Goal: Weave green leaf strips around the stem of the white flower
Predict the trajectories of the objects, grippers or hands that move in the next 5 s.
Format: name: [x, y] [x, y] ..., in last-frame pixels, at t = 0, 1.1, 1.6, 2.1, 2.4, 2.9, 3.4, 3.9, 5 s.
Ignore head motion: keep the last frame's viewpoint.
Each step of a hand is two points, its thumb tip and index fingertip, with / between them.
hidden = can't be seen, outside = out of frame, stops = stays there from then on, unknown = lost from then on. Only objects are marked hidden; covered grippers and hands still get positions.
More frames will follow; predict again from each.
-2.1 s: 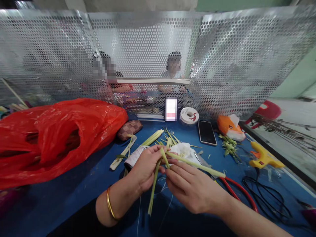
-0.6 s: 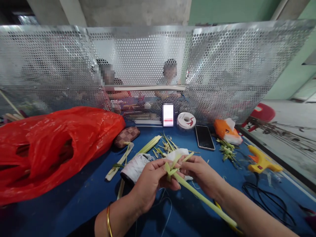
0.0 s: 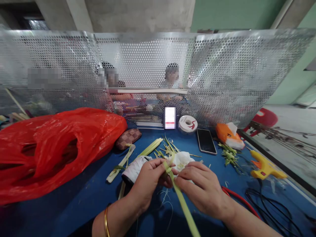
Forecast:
woven green leaf strips: [168, 168] [173, 173] [174, 174] [175, 176] [177, 177] [173, 173] [174, 173] stops
left hand: [173, 161]/[175, 167] [179, 168]/[182, 176] [180, 171]/[184, 181] [179, 172]/[182, 180] [182, 174]/[186, 182] [177, 169]/[184, 173] [173, 170]/[182, 172] [171, 169]/[181, 171] [175, 168]/[179, 172]
right hand: [182, 182]/[175, 183] [187, 173]/[178, 169] [195, 160]/[190, 156] [193, 154]/[189, 159] [196, 159]/[187, 152] [194, 164]/[183, 157] [192, 166]/[182, 159] [192, 167]/[181, 160] [185, 169]/[179, 173]

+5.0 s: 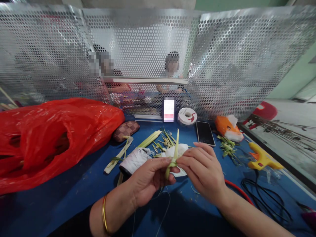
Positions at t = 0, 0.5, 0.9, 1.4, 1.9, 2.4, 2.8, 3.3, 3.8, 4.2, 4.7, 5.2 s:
woven green leaf strips: [173, 163] [174, 161] [174, 163] [175, 165] [173, 161] [179, 164] [183, 159] [183, 157] [170, 162] [168, 163] [175, 168] [179, 164]
left hand: [172, 160]/[177, 164] [174, 159]/[179, 164] [176, 161]/[178, 167] [177, 159]/[183, 170] [173, 153]/[180, 163] [178, 161]/[167, 165] [174, 154]/[166, 165] [160, 144]/[160, 150] [172, 153]/[177, 158] [170, 151]/[171, 161] [174, 156]/[172, 171] [176, 160]/[166, 178]
right hand: [183, 161]/[177, 164] [183, 159]/[179, 154] [183, 159]/[180, 162] [186, 160]/[178, 164] [179, 158]/[174, 153] [169, 171]/[171, 166] [173, 166]/[175, 165] [175, 160]/[176, 162] [170, 168]/[165, 160] [176, 158]/[172, 155] [178, 156]/[178, 162] [185, 151]/[186, 158]

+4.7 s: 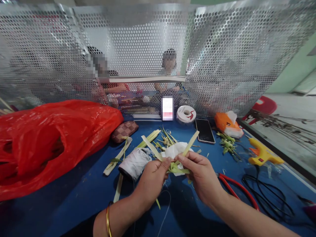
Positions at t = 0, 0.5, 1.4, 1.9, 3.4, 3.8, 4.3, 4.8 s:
woven green leaf strips: [174, 167] [179, 164] [171, 165] [177, 176] [179, 179] [176, 192] [174, 205] [168, 187]
left hand: [172, 156]/[172, 171] [175, 159]/[166, 178] [177, 165]/[171, 172] [182, 167]/[184, 178] [193, 187]/[186, 201] [192, 197]/[181, 212] [182, 210]/[180, 233] [170, 182]/[177, 185]
right hand: [177, 155]/[177, 161] [184, 150]/[186, 157] [179, 162]/[188, 173] [175, 158]/[177, 169] [170, 162]/[178, 169] [166, 163]/[171, 172] [166, 176]/[169, 184] [182, 186]/[183, 192]

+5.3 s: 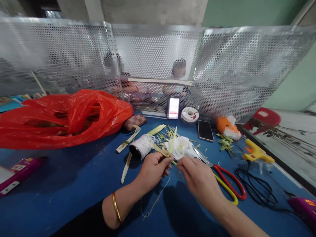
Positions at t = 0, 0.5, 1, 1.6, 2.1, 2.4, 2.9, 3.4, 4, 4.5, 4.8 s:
woven green leaf strips: [170, 158] [168, 151] [171, 157] [171, 157] [179, 166] [178, 172] [181, 178] [181, 175] [182, 176] [172, 160] [172, 161]
left hand: [175, 158]/[173, 161] [174, 156]/[175, 151] [178, 160]/[179, 155] [176, 158]/[175, 155] [180, 168]/[180, 169] [185, 169]/[183, 176] [188, 176]/[182, 190] [187, 173]/[180, 182] [186, 173]/[185, 186] [175, 157]/[176, 167] [177, 159]/[173, 167]
right hand: [180, 165]/[179, 171] [177, 170]/[174, 170] [170, 170]/[169, 177] [170, 174]/[168, 181] [182, 158]/[179, 159] [179, 161]/[180, 164] [180, 160]/[183, 166] [182, 157]/[182, 164] [177, 164]/[180, 169] [178, 159]/[177, 162] [176, 167]/[180, 179]

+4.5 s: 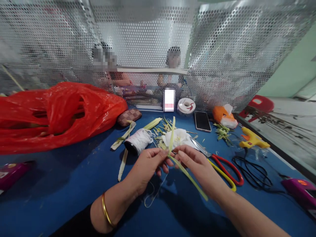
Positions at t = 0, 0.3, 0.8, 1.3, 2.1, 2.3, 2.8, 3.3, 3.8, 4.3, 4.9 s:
woven green leaf strips: [169, 155] [169, 155] [169, 149] [171, 152] [169, 152] [178, 165] [178, 171] [170, 157] [171, 160] [174, 168] [169, 157]
left hand: [172, 151]/[174, 161] [174, 153]/[170, 161] [170, 150]/[173, 151] [175, 158]/[174, 156] [174, 157]/[174, 158] [180, 168]/[180, 167] [185, 171]/[181, 183] [174, 154]/[175, 158] [174, 159]/[175, 161] [182, 169]/[179, 176] [177, 159]/[173, 159]
right hand: [175, 154]/[174, 156] [174, 161]/[178, 173] [181, 156]/[179, 158] [163, 170]/[160, 172] [177, 170]/[177, 171] [181, 155]/[179, 154] [180, 156]/[181, 162] [174, 159]/[171, 162] [173, 159]/[174, 165] [176, 159]/[175, 164] [175, 161]/[179, 170]

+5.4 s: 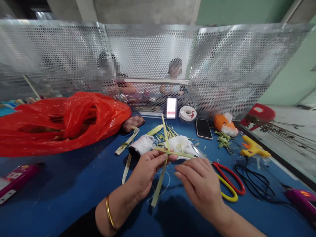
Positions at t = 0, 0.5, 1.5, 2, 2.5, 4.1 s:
woven green leaf strips: [168, 153] [170, 159] [175, 166] [175, 165] [176, 163] [176, 157]
left hand: [171, 154]/[172, 154] [175, 161]/[174, 159] [178, 165]/[178, 167] [155, 140]/[158, 142] [180, 167]/[177, 164] [181, 158]/[182, 157]
right hand: [177, 171]/[173, 169] [165, 177]/[174, 193] [173, 169]/[171, 166] [173, 168]/[175, 171] [176, 163]/[175, 168] [181, 159]/[179, 158]

